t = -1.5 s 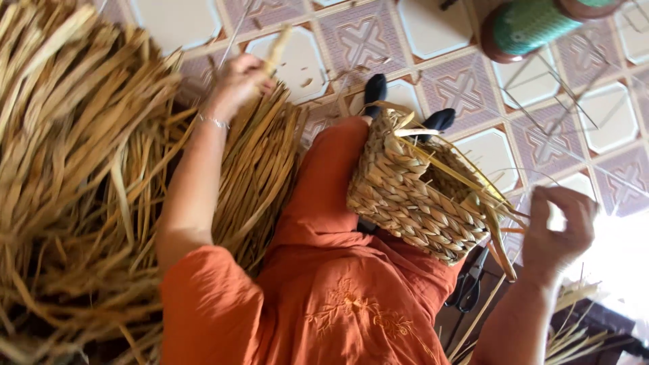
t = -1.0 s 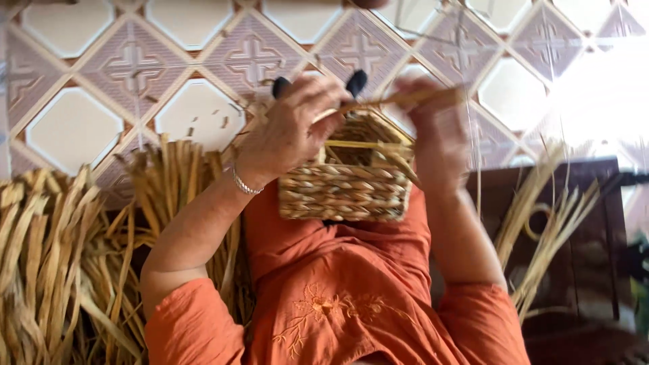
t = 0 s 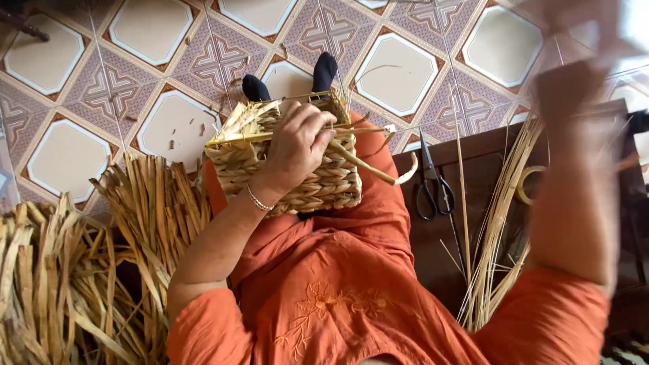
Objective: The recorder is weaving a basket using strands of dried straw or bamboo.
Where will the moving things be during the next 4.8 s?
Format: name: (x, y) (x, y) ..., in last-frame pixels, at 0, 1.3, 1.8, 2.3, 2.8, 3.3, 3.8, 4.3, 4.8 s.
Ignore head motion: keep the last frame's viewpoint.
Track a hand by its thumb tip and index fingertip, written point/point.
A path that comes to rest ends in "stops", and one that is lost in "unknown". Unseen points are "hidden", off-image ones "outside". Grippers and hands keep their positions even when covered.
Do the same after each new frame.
woven straw basket: (286, 160) (294, 159) (292, 161) (300, 162) (301, 165) (302, 167) (302, 167) (301, 171) (295, 158)
dried straw strand: hidden (427, 146) (369, 164) (369, 170) (368, 175) (377, 161) (369, 157) (380, 166) (373, 148)
left hand: (333, 131)/(330, 122) (344, 126)/(339, 126) (348, 136)/(343, 135) (343, 136)/(348, 135) (344, 141)/(357, 135) (347, 136)/(353, 135) (357, 130)/(352, 129) (355, 134)/(352, 130) (361, 144)/(370, 124)
right hand: (408, 81)/(413, 76) (480, 143)/(483, 143) (351, 153)/(348, 138) (359, 161)/(356, 150) (358, 161)/(355, 141) (375, 153)/(375, 142) (372, 138)/(367, 127) (369, 146)/(366, 136) (368, 124)/(367, 127)

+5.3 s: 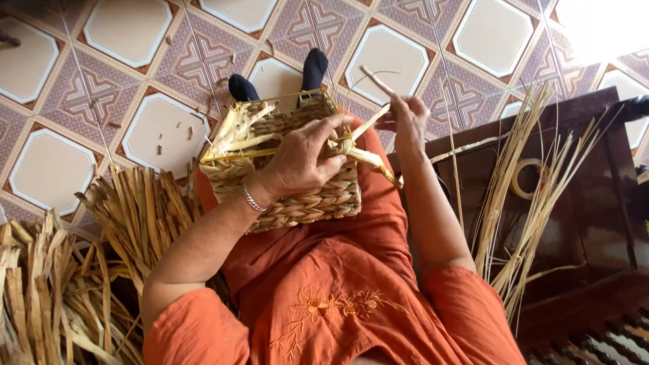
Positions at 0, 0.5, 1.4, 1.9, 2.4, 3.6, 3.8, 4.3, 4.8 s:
woven straw basket: (284, 165) (281, 167) (278, 160) (275, 164) (271, 157) (305, 156) (301, 157) (305, 161) (309, 159)
dried straw strand: (370, 158) (368, 145) (364, 144) (366, 115) (309, 117) (299, 143) (280, 146) (254, 152) (262, 148)
left hand: (343, 156)/(352, 117) (340, 137)/(341, 119) (332, 124)/(337, 127) (347, 124)/(333, 134) (241, 114)/(232, 135) (224, 142)/(225, 143) (234, 147)/(237, 145) (254, 171)/(253, 153) (241, 156)/(237, 155)
right hand: (395, 100)/(392, 105) (414, 81)/(413, 84) (373, 163)/(369, 135) (365, 108)/(362, 106) (369, 112)/(369, 115) (359, 148)/(373, 124) (295, 154)/(293, 141) (256, 153)/(257, 145) (279, 141)/(292, 141)

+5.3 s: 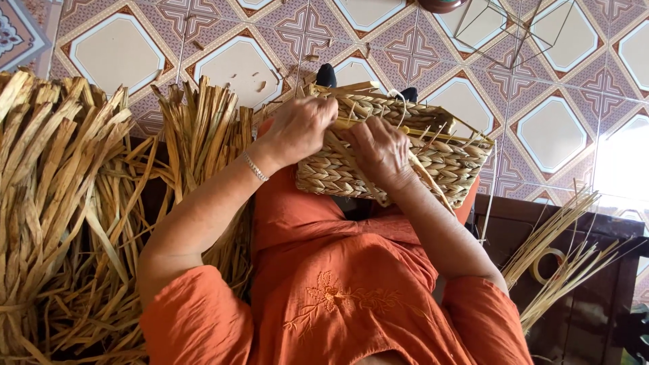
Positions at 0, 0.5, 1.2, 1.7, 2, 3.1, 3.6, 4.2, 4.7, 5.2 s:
dried straw strand: (406, 157) (388, 141) hidden hidden hidden hidden hidden hidden hidden hidden
left hand: (323, 109)/(326, 120) (341, 106)/(346, 112) (347, 122)/(348, 115) (346, 99)/(355, 94) (351, 107)/(353, 111) (357, 129)/(351, 135) (370, 102)/(381, 93) (367, 141)/(389, 128) (372, 126)/(372, 123) (364, 103)/(372, 96)
right hand: (347, 129)/(360, 132) (361, 171)/(369, 162) (371, 123)/(385, 120) (371, 131)/(384, 134) (364, 146)/(378, 131) (374, 122)/(397, 123) (387, 145)/(399, 136) (412, 138)/(416, 131) (393, 130)/(414, 130) (403, 135)/(409, 143)

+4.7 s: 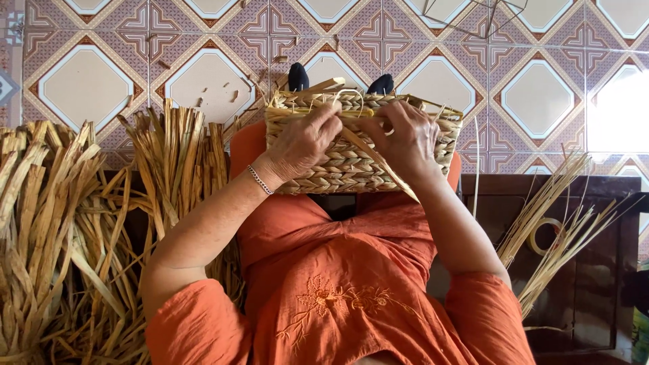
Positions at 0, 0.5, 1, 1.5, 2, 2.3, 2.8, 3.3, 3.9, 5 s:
woven straw basket: (362, 144) (351, 143) (341, 154) (330, 148) (340, 149) (349, 146) (353, 147) stops
dried straw strand: hidden hidden hidden (149, 163) (292, 156) (457, 142) (469, 150) (451, 146) (451, 156) (416, 125)
left hand: (336, 123)/(336, 120) (326, 101)/(332, 92) (302, 110)/(300, 82) (161, 149)/(155, 142) (281, 174)/(269, 165) (309, 130)/(308, 126) (331, 122)/(329, 121) (325, 141)/(319, 144) (333, 107)/(336, 102) (346, 137)/(340, 132)
right hand: (356, 125)/(378, 120) (369, 127)/(378, 133) (381, 130)/(398, 130) (383, 122)/(388, 128) (321, 147)/(306, 134) (588, 86)/(590, 79) (406, 115)/(409, 113) (334, 127)/(352, 124) (363, 145)/(368, 142) (382, 117)/(389, 126)

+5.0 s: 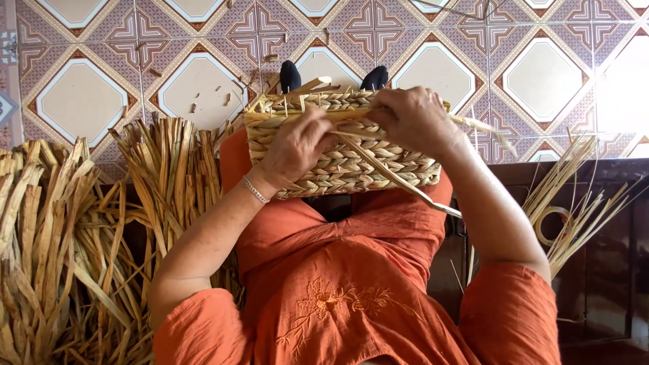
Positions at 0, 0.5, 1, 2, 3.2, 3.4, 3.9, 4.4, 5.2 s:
dried straw strand: (406, 117) (390, 179) (359, 155) (339, 105) (344, 104) (334, 105) (336, 105) (308, 116) (300, 109)
left hand: (335, 133)/(328, 128) (333, 106)/(329, 109) (336, 119)/(332, 115) (333, 136)/(342, 139) (338, 139)/(349, 136) (332, 136)/(346, 132) (323, 117)/(321, 120) (265, 68)/(266, 62) (262, 39)/(254, 38)
right hand: (371, 110)/(380, 118) (356, 126)/(368, 130) (367, 184)/(387, 166) (349, 153)/(342, 140) (347, 151)/(348, 141) (340, 157)/(343, 133) (357, 151)/(357, 133) (339, 154)/(340, 142) (342, 150)/(336, 140)

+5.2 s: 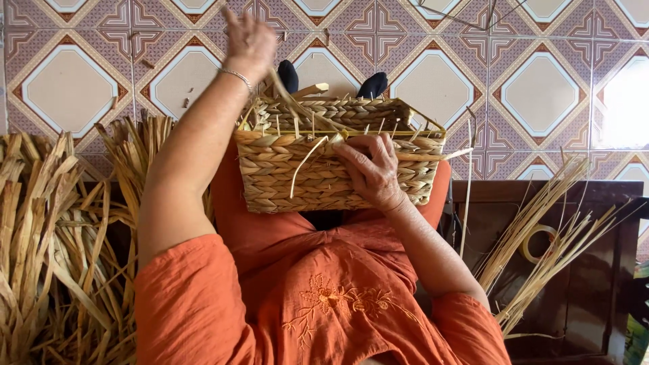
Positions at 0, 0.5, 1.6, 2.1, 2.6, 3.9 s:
woven straw basket: (340, 155) (339, 155) (337, 160) (334, 157) (324, 158) (324, 161)
dried straw strand: (299, 109) (356, 92) (416, 114) (406, 114) hidden hidden
left hand: (263, 35)/(254, 35) (341, 124)/(332, 126) (381, 123)/(378, 124) (364, 145)/(377, 126) (360, 106)/(356, 114) (324, 125)/(325, 121)
right hand: (341, 153)/(336, 143) (342, 153)/(344, 141) (372, 164)/(376, 143) (364, 158)/(371, 147) (380, 145)/(396, 127) (352, 126)/(352, 137)

